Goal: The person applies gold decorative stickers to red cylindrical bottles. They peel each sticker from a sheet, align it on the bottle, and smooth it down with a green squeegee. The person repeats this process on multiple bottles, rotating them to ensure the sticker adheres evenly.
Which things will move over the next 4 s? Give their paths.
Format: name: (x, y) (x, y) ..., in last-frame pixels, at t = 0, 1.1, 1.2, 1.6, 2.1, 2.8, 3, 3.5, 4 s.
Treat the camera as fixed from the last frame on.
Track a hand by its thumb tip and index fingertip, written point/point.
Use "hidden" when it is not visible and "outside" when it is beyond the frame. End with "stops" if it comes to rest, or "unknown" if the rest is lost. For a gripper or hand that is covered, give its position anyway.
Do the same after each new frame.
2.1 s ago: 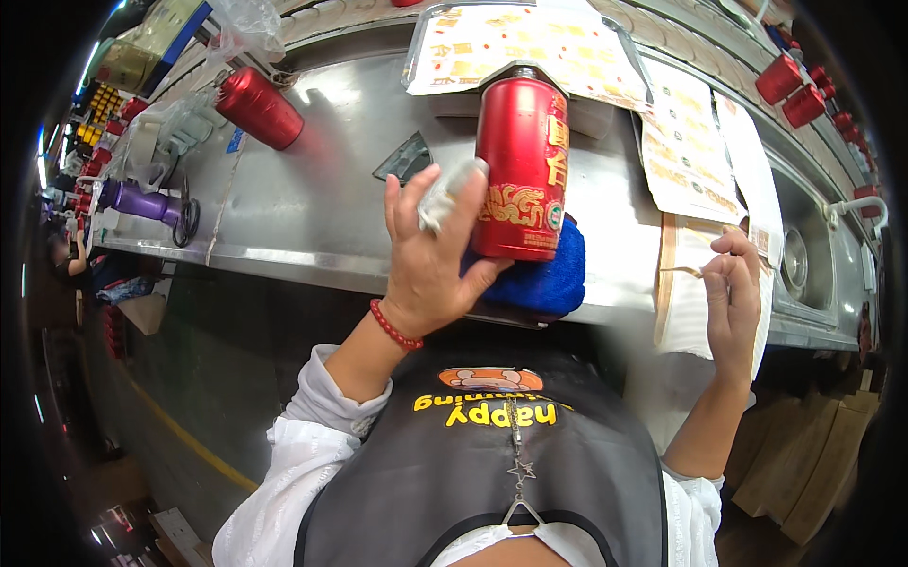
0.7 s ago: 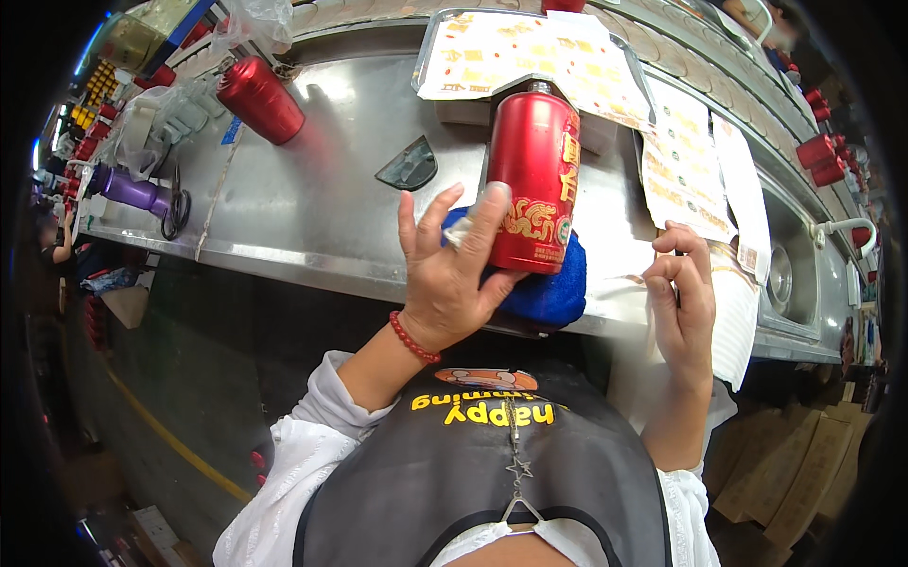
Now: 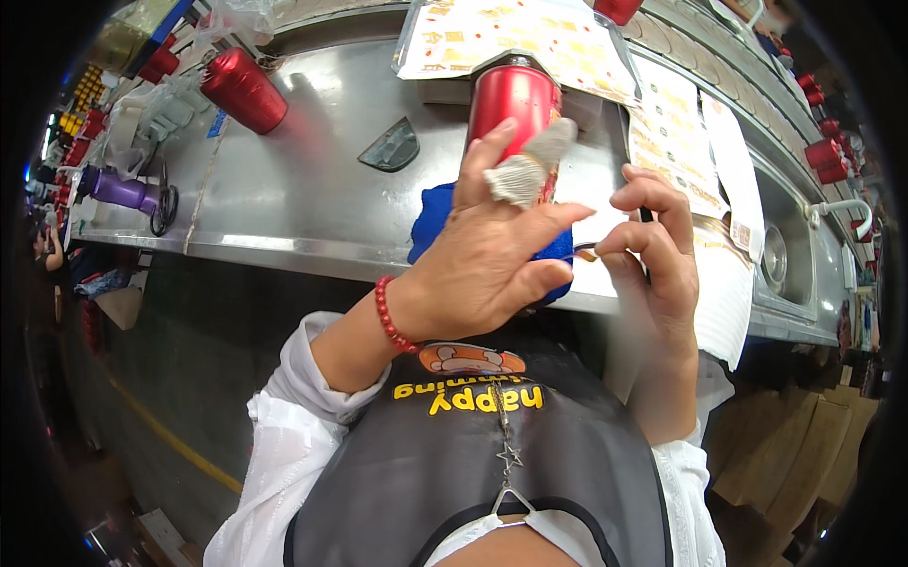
red bottle with gold decoration: (512, 125) (513, 152) stops
thin gold strip sticker: (586, 251) (530, 247) (528, 244) (525, 242) (532, 244) stops
left hand: (579, 276)/(580, 213) (486, 241)/(474, 237) (484, 237)/(472, 236) (473, 220)/(461, 209) (500, 225)/(462, 184) (485, 222)/(460, 180) (467, 224)/(451, 185) (480, 267)/(507, 258) (486, 263)/(503, 257)
right hand: (591, 249)/(603, 247) (537, 251)/(554, 254) (536, 249)/(554, 249) (537, 243)/(556, 247) (547, 240)/(559, 246) (545, 241)/(557, 247) (543, 239)/(557, 246) (546, 244)/(556, 248) (560, 252)/(572, 257)

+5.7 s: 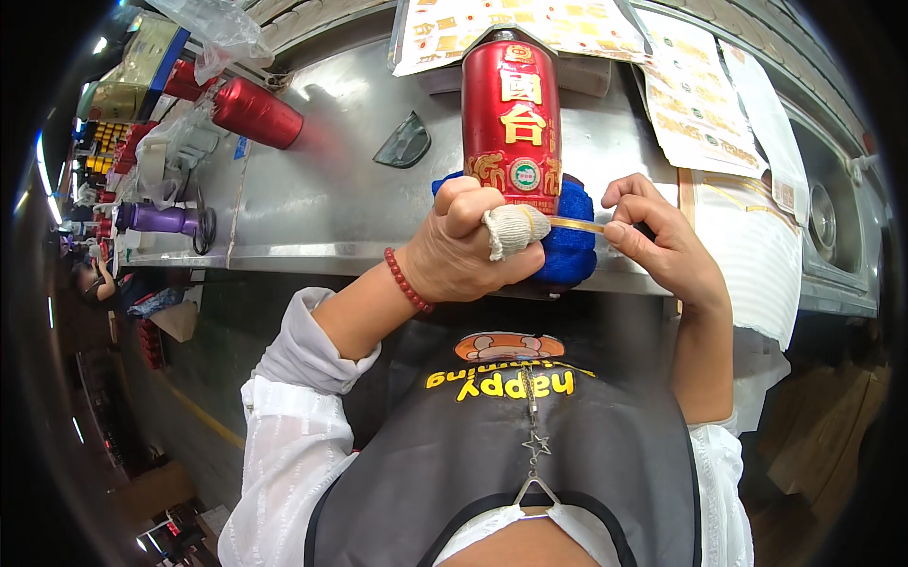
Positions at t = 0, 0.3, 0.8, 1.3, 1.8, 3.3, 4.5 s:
thin gold strip sticker: (570, 223) (563, 223) (569, 222) (565, 221) (530, 220) (545, 222) (552, 222)
left hand: (504, 254)/(522, 257) (501, 253)/(518, 257) (507, 251)/(526, 256) (512, 247)/(531, 247) (493, 221)/(493, 165) (500, 210)/(488, 149) (490, 248)/(510, 257)
right hand: (603, 233)/(618, 242) (600, 231)/(615, 241) (595, 227)/(607, 235) (582, 223)/(598, 229) (584, 223)/(598, 224) (611, 228)/(629, 233) unknown

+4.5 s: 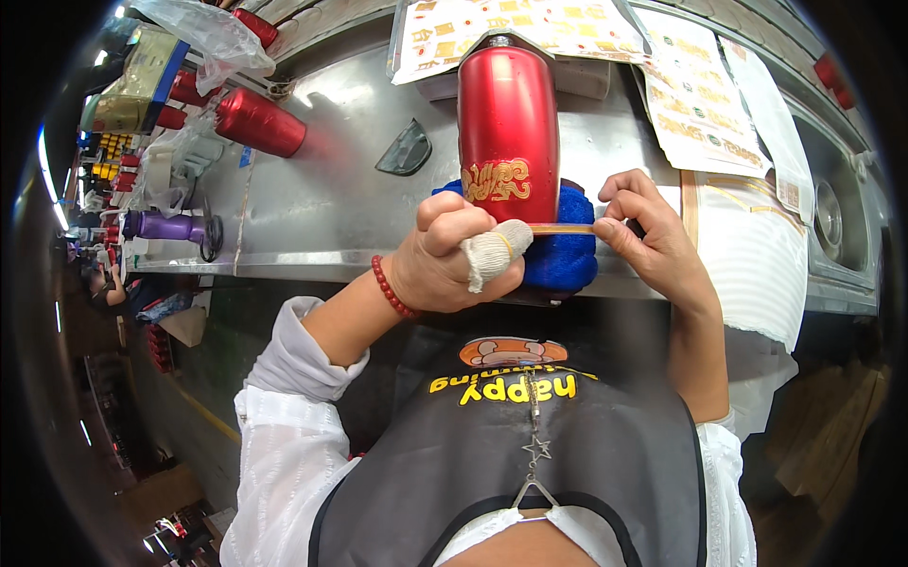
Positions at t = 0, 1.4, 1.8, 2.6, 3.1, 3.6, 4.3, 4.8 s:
thin gold strip sticker: (556, 228) (558, 227) (551, 228) (521, 228) (529, 228) (530, 228) (489, 228) (494, 229)
left hand: (494, 255)/(514, 264) (506, 256)/(522, 262) (501, 257)/(521, 259) (502, 233)/(461, 156) (524, 218)/(471, 138) (521, 221)/(471, 125) (524, 216)/(494, 119) (510, 246)/(543, 230)

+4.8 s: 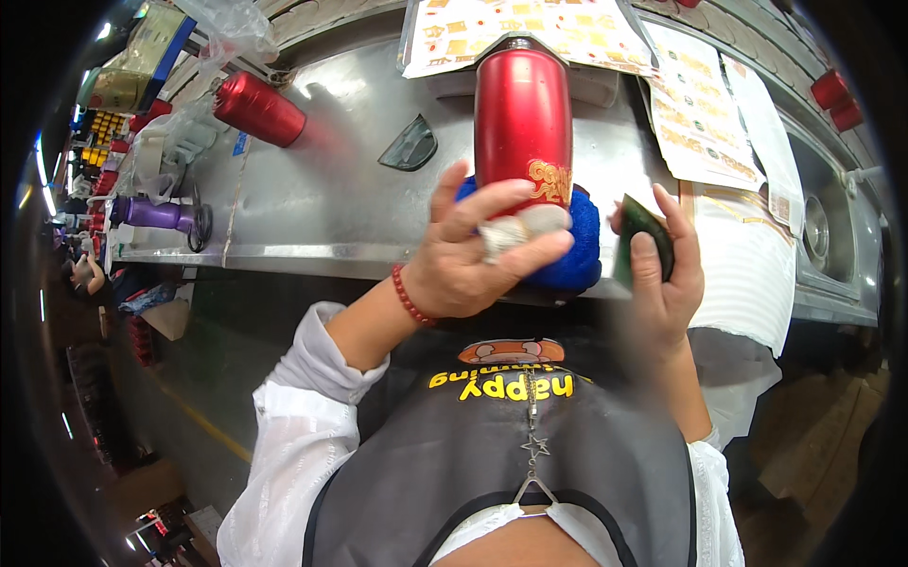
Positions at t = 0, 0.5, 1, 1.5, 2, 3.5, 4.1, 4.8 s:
red bottle with gold decoration: (524, 135) (519, 137) (531, 130) (529, 134) (517, 141) (515, 155) (527, 146) (517, 139)
thin gold strip sticker: (501, 228) (506, 229) (543, 228) (524, 226) (511, 231) (516, 253) (529, 245) (519, 232)
green squeegee: (643, 238) (559, 247) (578, 252) (575, 254) (663, 200) hidden hidden hidden
left hand: (517, 246)/(552, 232) (513, 236)/(477, 154) (537, 232)/(539, 151) (522, 232)/(502, 151) (516, 235)/(461, 143) (516, 255)/(464, 159) (534, 250)/(475, 152) (520, 147)/(486, 96)
right hand: (632, 237)/(642, 192) (564, 221)/(568, 205) (581, 226)/(582, 211) (578, 229)/(578, 215) (668, 205)/(664, 171) (776, 131)/(785, 137) (757, 110)/(764, 113) (531, 97)/(552, 93)

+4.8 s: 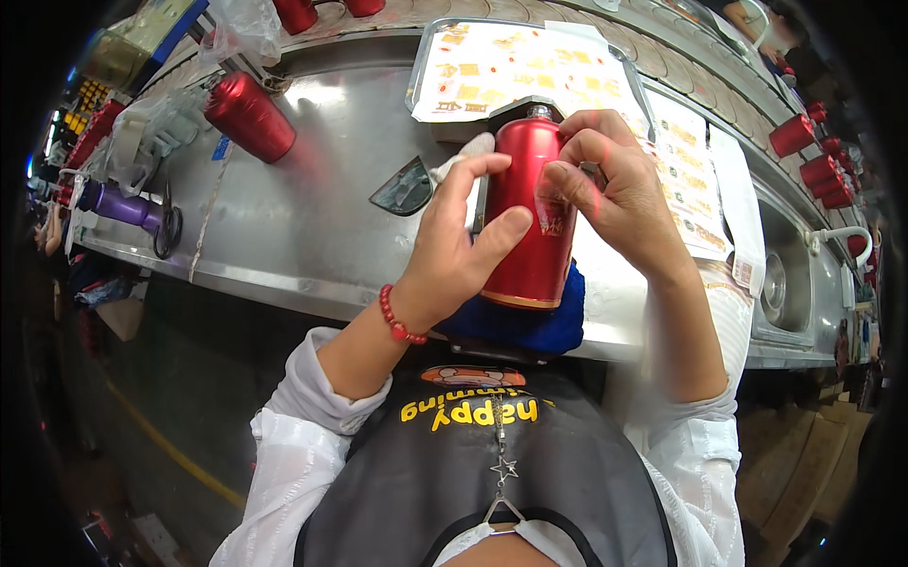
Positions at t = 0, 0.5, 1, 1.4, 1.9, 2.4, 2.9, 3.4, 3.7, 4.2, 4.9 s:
left hand: (534, 225)/(502, 160) (504, 214)/(517, 171) (500, 221)/(524, 208) (514, 218)/(509, 186) (516, 185)/(499, 140) (509, 192)/(490, 138) (526, 177)/(503, 127) (528, 180)/(503, 134) (514, 186)/(502, 138) (522, 190)/(496, 135) (535, 214)/(499, 134)
right hand: (548, 172)/(568, 171) (540, 175)/(563, 169) (541, 175)/(565, 168) (540, 177)/(567, 170) (568, 186)/(564, 151) (556, 235)/(556, 178) (552, 232)/(558, 173) (556, 237)/(556, 177) (557, 244)/(554, 185) (556, 239)/(555, 184) (572, 260)/(567, 240)

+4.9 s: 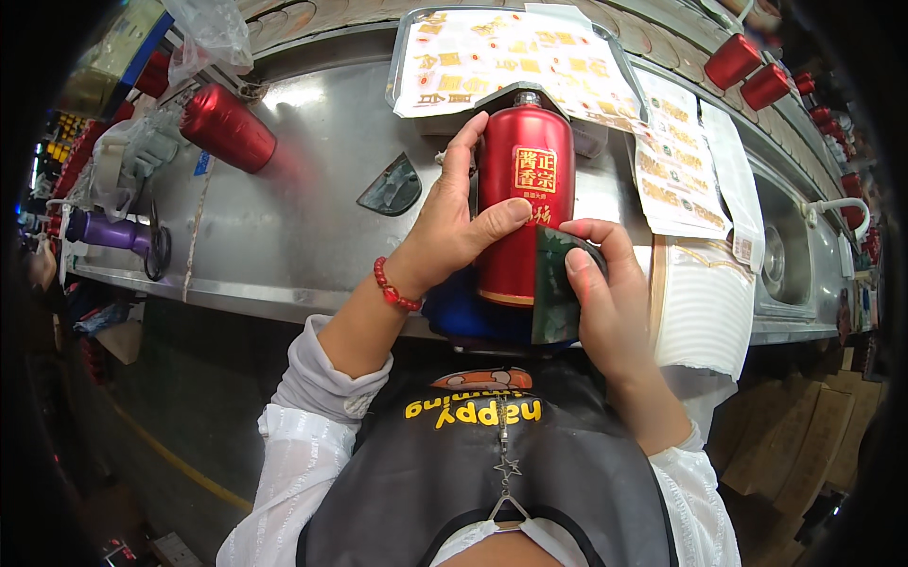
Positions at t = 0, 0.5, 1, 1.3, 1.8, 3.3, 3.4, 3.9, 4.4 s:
thin gold strip sticker: (506, 299) (513, 300) (520, 300) (518, 301) (522, 304) (524, 299) (527, 300) (526, 292) (520, 289)
green squeegee: (562, 283) (562, 283) hidden hidden hidden (539, 244) (598, 202) stops
gold square character sticker: (535, 183) (535, 184) (535, 186) (534, 186) (534, 189) (542, 178) (545, 179) (549, 169) (542, 165)
right hand: (572, 252)/(565, 231) (573, 252)/(567, 231) (586, 252)/(568, 189) (576, 244)/(550, 181) (589, 260)/(578, 193) (555, 190)/(553, 168) (578, 192)/(582, 178) (599, 173)/(598, 174) (597, 168)/(595, 171)

